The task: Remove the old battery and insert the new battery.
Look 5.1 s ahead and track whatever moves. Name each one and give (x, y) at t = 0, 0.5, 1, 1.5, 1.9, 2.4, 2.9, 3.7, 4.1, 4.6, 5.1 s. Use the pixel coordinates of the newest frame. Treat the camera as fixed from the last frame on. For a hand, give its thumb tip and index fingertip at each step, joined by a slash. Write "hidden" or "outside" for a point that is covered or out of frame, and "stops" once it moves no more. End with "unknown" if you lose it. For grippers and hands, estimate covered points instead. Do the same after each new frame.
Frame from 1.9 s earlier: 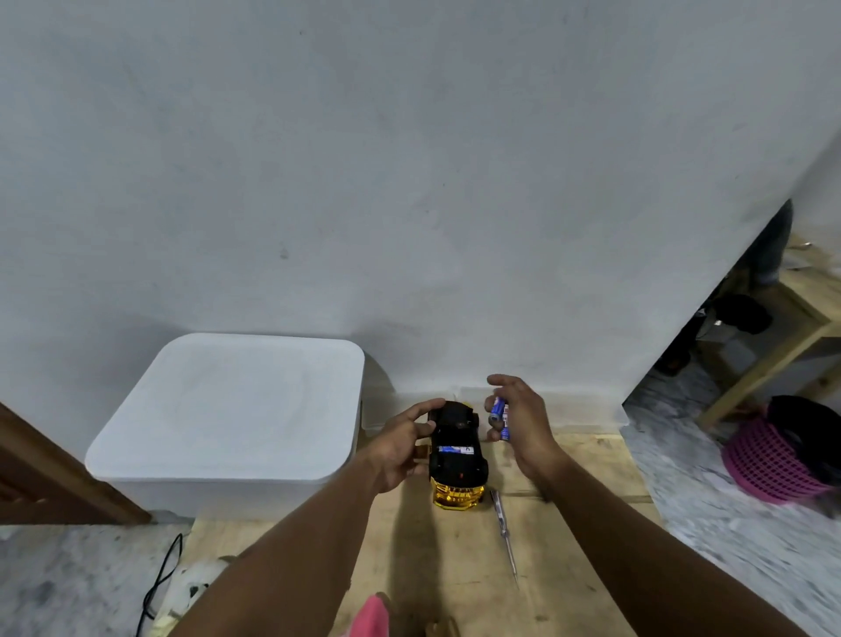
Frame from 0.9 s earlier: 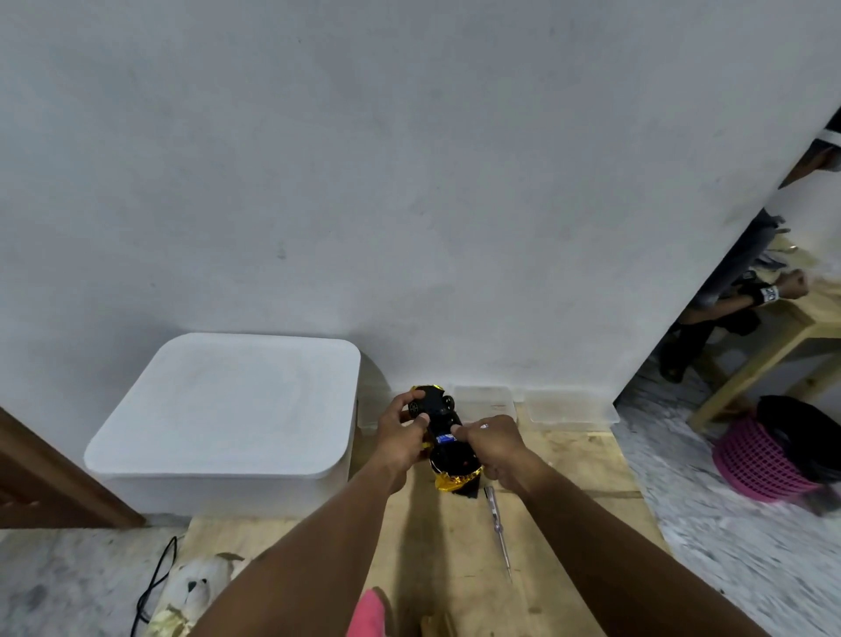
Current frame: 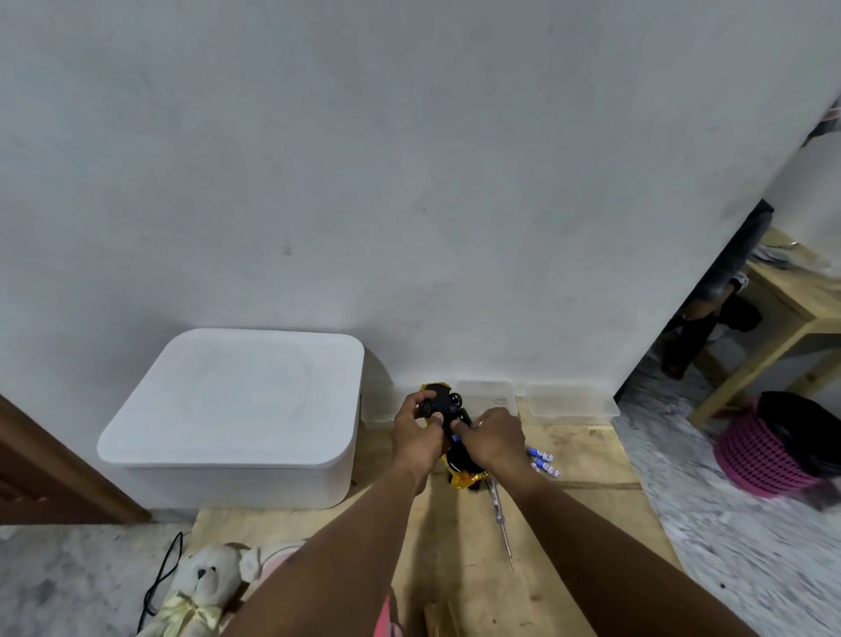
black and gold toy car: (452, 436) (454, 435) (456, 436) (449, 472) (451, 481) (445, 498) (449, 512) (457, 474) (449, 466) (455, 465) (469, 447)
bunch of blue and white batteries: hidden hidden (500, 419) (524, 447) (514, 483) hidden hidden (551, 558) stops
blue and white AA battery: (456, 439) (458, 438) (464, 423) hidden hidden hidden hidden hidden hidden hidden hidden
blue and white AA battery: (540, 454) (540, 454) (540, 454) (540, 454) (540, 454) (540, 454) (540, 454) (540, 454) (541, 455) (542, 456) (507, 416)
blue and white AA battery: (547, 468) (547, 468) (547, 468) (547, 468) (547, 468) (547, 468) (547, 468) (547, 468) (545, 463) (542, 458) (511, 421)
blue and white AA battery: (537, 473) (537, 473) (537, 473) (537, 473) (537, 473) (537, 473) (537, 473) (537, 473) (538, 469) (540, 463) (515, 425)
left hand: (437, 414)/(439, 393) (437, 413)/(440, 392) (434, 415)/(439, 390) (425, 448)/(437, 424) (428, 453)/(441, 431) (423, 477)/(438, 450) (428, 495)/(441, 466) (432, 452)/(445, 428) (426, 445)/(437, 422) (431, 444)/(443, 420) (443, 425)/(458, 397)
right hand: (453, 417)/(470, 434) (468, 415)/(475, 435) (466, 405)/(477, 410) (509, 428)/(506, 412) (505, 480)/(487, 471) (535, 549)/(533, 534) (540, 594)/(534, 557) (527, 476)/(536, 434) (527, 463)/(527, 451) (530, 445)/(536, 442) (494, 403)/(490, 410)

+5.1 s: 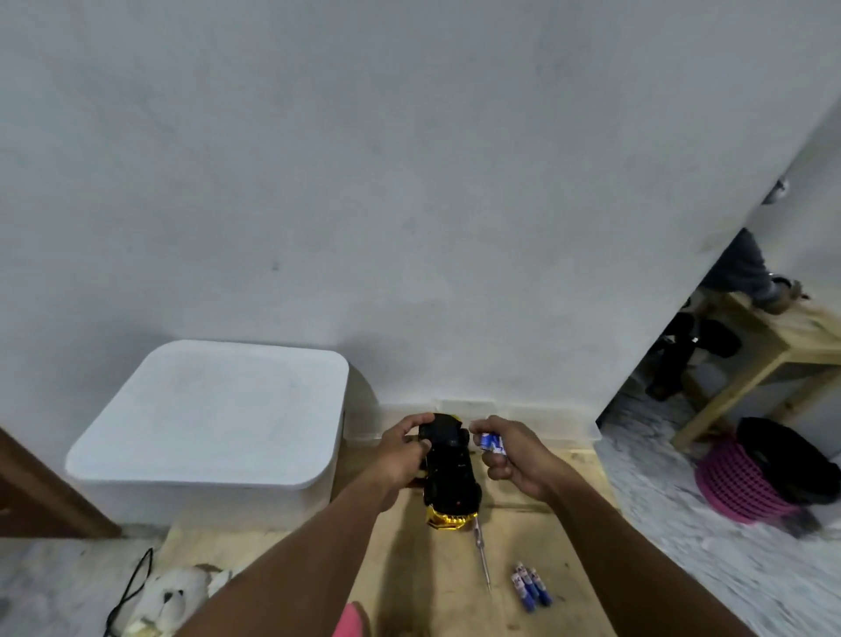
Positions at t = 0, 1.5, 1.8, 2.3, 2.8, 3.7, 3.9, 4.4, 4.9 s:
black and gold toy car: (449, 470) (434, 466) (432, 465) (436, 469) (442, 467) (447, 478) (449, 475) (443, 468) (443, 466)
blue and white AA battery: (489, 440) (433, 447) (429, 446) (433, 449) (439, 447) hidden hidden (436, 447) (440, 445)
blue and white AA battery: (493, 445) (471, 440) (468, 439) (484, 440) (450, 457) (445, 459) (447, 458) (438, 455) (441, 454)
blue and white AA battery: (497, 449) (475, 443) (471, 441) (474, 429) (485, 437) hidden hidden (470, 425) (467, 433)
left hand: (425, 447)/(440, 418) (421, 444)/(423, 415) (417, 443)/(420, 416) (414, 446)/(424, 419) (415, 448)/(429, 418) (418, 451)/(433, 427) (419, 449)/(436, 423) (409, 446)/(426, 420) (411, 445)/(427, 418)
right hand: (476, 426)/(472, 433) (442, 435)/(454, 440) (440, 429)/(452, 449) (470, 416)/(466, 415) (453, 467)/(468, 456) (432, 463)/(426, 450) (433, 462)/(427, 452) (463, 430)/(460, 401) (461, 416)/(455, 405)

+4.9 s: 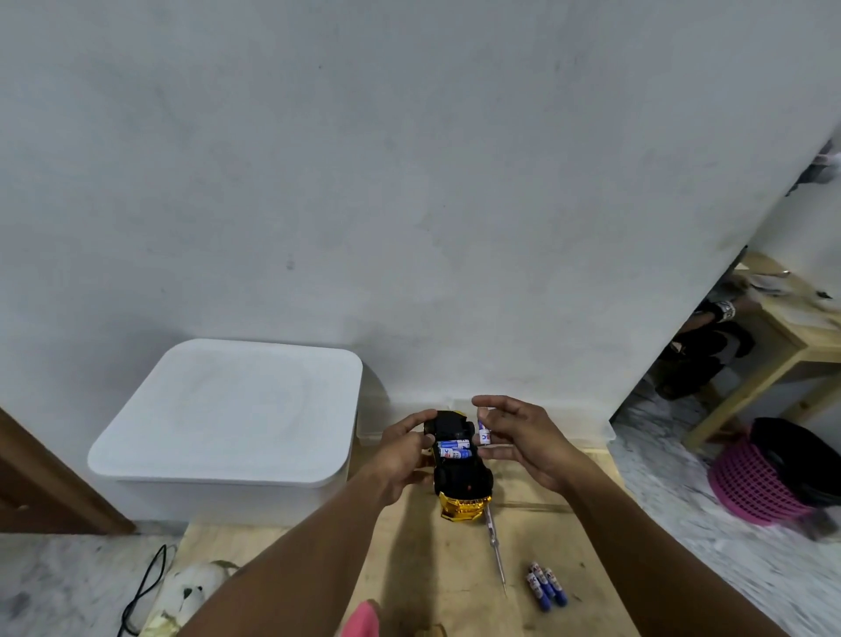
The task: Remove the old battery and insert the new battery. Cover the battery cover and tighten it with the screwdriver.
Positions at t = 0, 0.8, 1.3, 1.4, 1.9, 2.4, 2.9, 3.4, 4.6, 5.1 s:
black and gold toy car: (459, 465) (455, 458) (453, 453) (454, 454) (449, 463) (415, 504) (414, 495) (442, 474) (453, 483) (448, 478)
black battery cover: hidden hidden hidden hidden hidden (460, 491) (457, 492) (443, 459) (451, 467) (449, 468)
blue and white AA battery: (455, 444) (449, 436) (448, 431) (449, 433) (445, 443) (417, 485) (416, 478) hidden hidden hidden
blue and white AA battery: (456, 453) (449, 443) (449, 439) (450, 442) (445, 453) (417, 493) (415, 486) hidden hidden hidden
blue and white AA battery: (484, 432) (460, 449) (450, 447) (451, 452) (445, 462) (417, 502) (415, 495) hidden hidden hidden
left hand: (426, 443)/(442, 416) (423, 440)/(436, 412) (437, 442)/(432, 404) (437, 445)/(434, 407) (429, 455)/(435, 416) (403, 485)/(413, 450) (397, 480)/(407, 446) (414, 455)/(429, 424) (450, 454)/(445, 431) (441, 456)/(455, 427)
right hand: (478, 415)/(471, 404) (455, 446)/(465, 434) (460, 436)/(468, 425) (458, 443)/(465, 440) (455, 459)/(458, 455) (461, 503)/(476, 473) (463, 488)/(464, 477) (452, 446)/(449, 438) stops

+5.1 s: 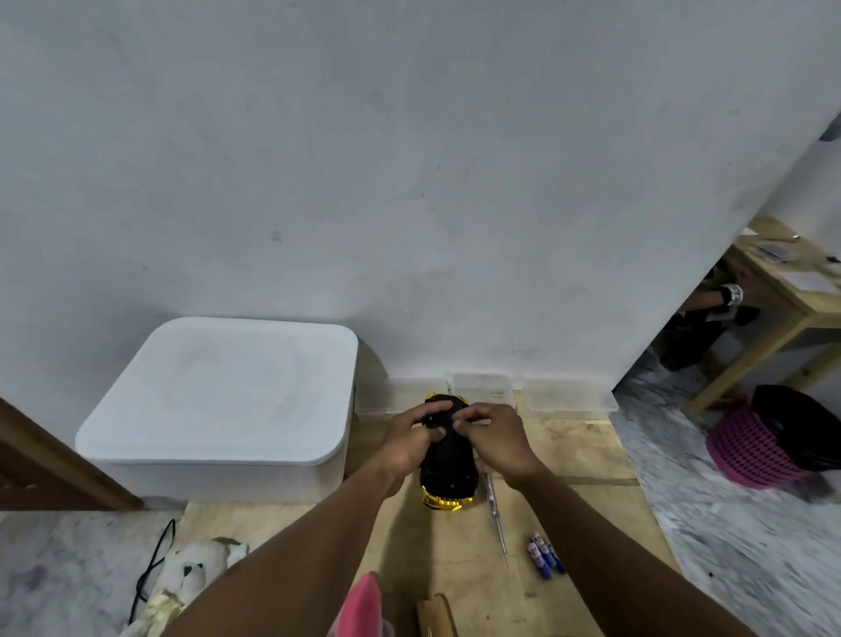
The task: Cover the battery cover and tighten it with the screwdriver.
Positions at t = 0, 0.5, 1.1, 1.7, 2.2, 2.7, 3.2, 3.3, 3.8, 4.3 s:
clear-handled screwdriver: (495, 512) (495, 512) (495, 512) (495, 505) (480, 353) (478, 345) (471, 358) (466, 361) (460, 366) (453, 366)
black battery cover: (448, 443) (444, 441) (439, 445) (435, 436) (451, 432) (454, 426) (455, 431) (455, 431) (451, 434) (444, 433)
left hand: (440, 432)/(454, 402) (451, 417)/(456, 397) (436, 430)/(455, 407) (426, 427)/(441, 411) (438, 422)/(459, 404) (444, 414)/(462, 396) (444, 418)/(462, 400) (443, 418)/(459, 401) (439, 422)/(459, 406) (432, 422)/(451, 404)
right hand: (457, 421)/(452, 418) (459, 413)/(454, 416) (450, 414)/(450, 419) (494, 506)/(489, 475) (484, 354)/(502, 301) (486, 351)/(494, 294) (476, 355)/(482, 301) (472, 358)/(475, 305) (457, 363)/(463, 316) (460, 354)/(462, 319)

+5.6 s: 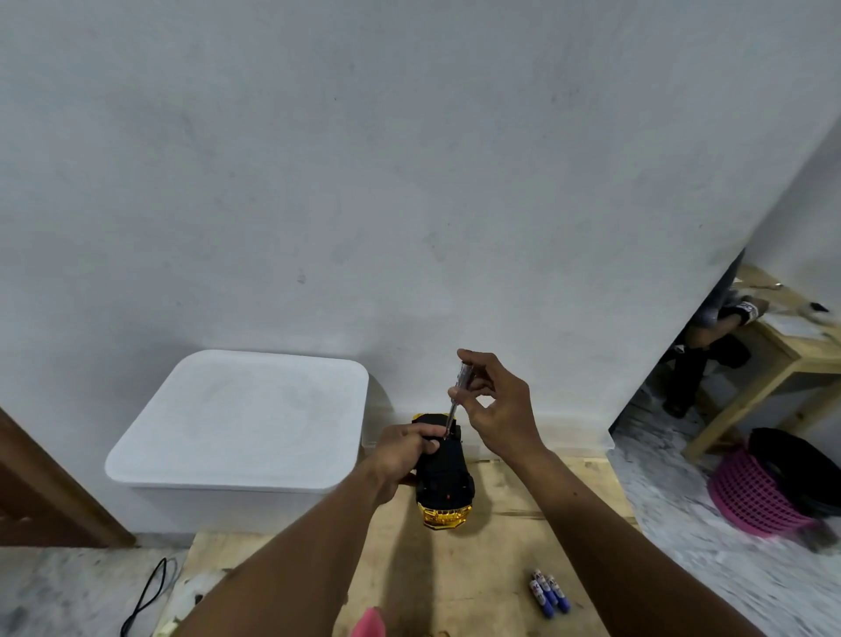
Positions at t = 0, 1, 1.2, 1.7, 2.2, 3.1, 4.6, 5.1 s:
black and gold toy car: (443, 472) (445, 469) (448, 471) (452, 469) (445, 472) (446, 475) (442, 477) (415, 516)
clear-handled screwdriver: (456, 398) (455, 395) (456, 394) (457, 391) (455, 397) (454, 400) (463, 393) (472, 437)
left hand: (433, 447)/(450, 431) (434, 446)/(451, 430) (439, 446)/(454, 430) (441, 445)/(456, 430) (433, 448)/(450, 432) (435, 451)/(452, 433) (435, 453)/(435, 412) (438, 484)/(423, 480)
right hand: (456, 390)/(458, 352) (455, 386)/(455, 347) (454, 386)/(455, 348) (458, 382)/(459, 342) (455, 388)/(461, 360) (455, 389)/(455, 359) (477, 390)/(465, 350) (483, 430)/(470, 393)

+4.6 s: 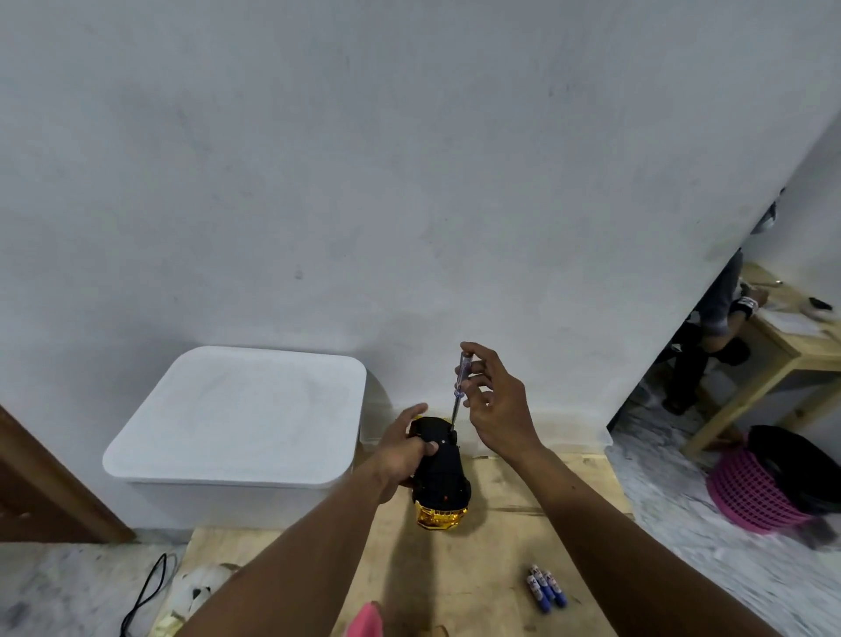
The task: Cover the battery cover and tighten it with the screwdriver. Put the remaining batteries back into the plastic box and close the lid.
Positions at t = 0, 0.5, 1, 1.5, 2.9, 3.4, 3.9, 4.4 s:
black and gold toy car: (439, 473) (413, 512) (428, 543) (431, 535) (435, 555) (435, 555) (435, 555) hidden
clear-handled screwdriver: (460, 389) (469, 433) (477, 457) (474, 474) (484, 542) (484, 542) hidden hidden
bunch of blue and white batteries: (545, 588) (545, 588) (545, 588) (545, 588) (536, 579) (566, 508) (610, 445) (610, 446)
left hand: (432, 449)/(432, 408) (435, 480)/(420, 476) (437, 497)/(431, 488) (426, 511)/(438, 497) (462, 504)/(463, 472) (531, 450)/(534, 424) (549, 446)/(562, 419) (560, 438)/(565, 419)
right hand: (473, 386)/(462, 346) (480, 427)/(468, 389) (482, 447)/(474, 414) (478, 464)/(471, 429) (527, 593)/(528, 560) (564, 511)/(556, 517) (577, 447)/(596, 458) (580, 444)/(600, 459)

